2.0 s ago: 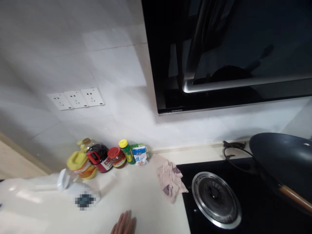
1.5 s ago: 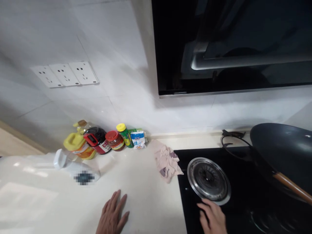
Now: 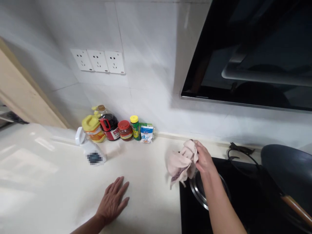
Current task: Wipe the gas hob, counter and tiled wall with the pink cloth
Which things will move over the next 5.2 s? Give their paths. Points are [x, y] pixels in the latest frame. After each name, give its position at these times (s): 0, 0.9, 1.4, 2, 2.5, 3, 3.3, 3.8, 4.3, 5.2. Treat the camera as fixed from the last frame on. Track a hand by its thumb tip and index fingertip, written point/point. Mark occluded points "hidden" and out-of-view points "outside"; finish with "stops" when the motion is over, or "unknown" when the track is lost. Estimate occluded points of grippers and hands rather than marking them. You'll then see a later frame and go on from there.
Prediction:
pink cloth with a purple stripe: [182, 162] [160, 199] [155, 210] [152, 216] [153, 219] [156, 212] [167, 165] [159, 194] [156, 209] [158, 190]
left hand: [126, 197]/[128, 182] [127, 197]/[128, 183] [127, 198]/[129, 184] [126, 196]/[128, 184] [144, 183]/[150, 178] [138, 175]/[138, 179] [131, 142]/[133, 139] [123, 214]/[118, 220] unknown
right hand: [192, 142]/[191, 145] [176, 172]/[175, 170] [163, 197]/[161, 192] [162, 207]/[161, 193] [170, 216]/[164, 199] [194, 207]/[196, 208] [210, 158]/[210, 157] outside/[186, 232] outside [215, 222]/[212, 218]

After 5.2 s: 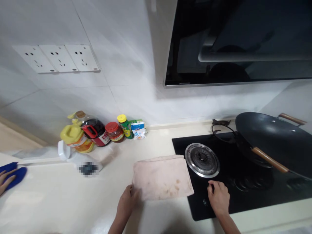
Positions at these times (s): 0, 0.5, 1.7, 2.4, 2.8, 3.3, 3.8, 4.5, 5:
pink cloth with a purple stripe: [162, 178] hidden [178, 176] [179, 176] [175, 172] [177, 172] [178, 173] [175, 163] [178, 137]
right hand: [212, 186]/[209, 184] [211, 185]/[209, 183] [210, 184]/[208, 183] [211, 184]/[208, 182] [210, 184]/[208, 182] [194, 183]/[193, 182] [201, 176]/[201, 181] [173, 168]/[175, 161] [174, 137]/[179, 132]

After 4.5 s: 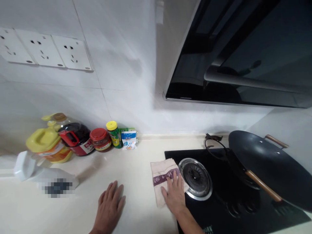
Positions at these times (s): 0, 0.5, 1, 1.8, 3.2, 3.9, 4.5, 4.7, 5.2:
pink cloth with a purple stripe: [167, 180] [171, 149] [172, 201] [169, 180] [177, 155] [215, 170] [217, 197] [209, 206] [180, 190]
right hand: [164, 187]/[167, 177] [167, 150]/[172, 145] [172, 219]/[173, 201] [165, 174]/[169, 165] [182, 165]/[182, 166] [208, 173]/[206, 178] [202, 193]/[198, 197] [193, 191]/[189, 190] [178, 172]/[176, 168]

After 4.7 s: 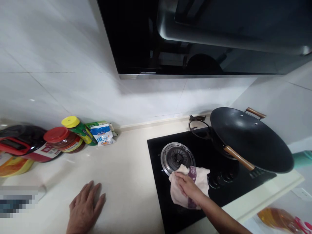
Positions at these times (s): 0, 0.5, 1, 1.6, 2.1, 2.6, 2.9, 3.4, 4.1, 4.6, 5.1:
pink cloth with a purple stripe: [189, 187] [161, 177] [161, 171] [166, 139] [170, 148] [170, 139] [174, 137] [171, 143] [166, 151] [165, 150] [162, 139]
right hand: [174, 176]/[172, 175] [158, 161]/[157, 156] [155, 182]/[154, 169] [169, 144]/[166, 138] [176, 155]/[171, 146] [174, 144]/[175, 139] [177, 140]/[178, 138] [177, 151]/[175, 142] [175, 158]/[170, 149] [172, 156]/[171, 148] [165, 144]/[167, 137]

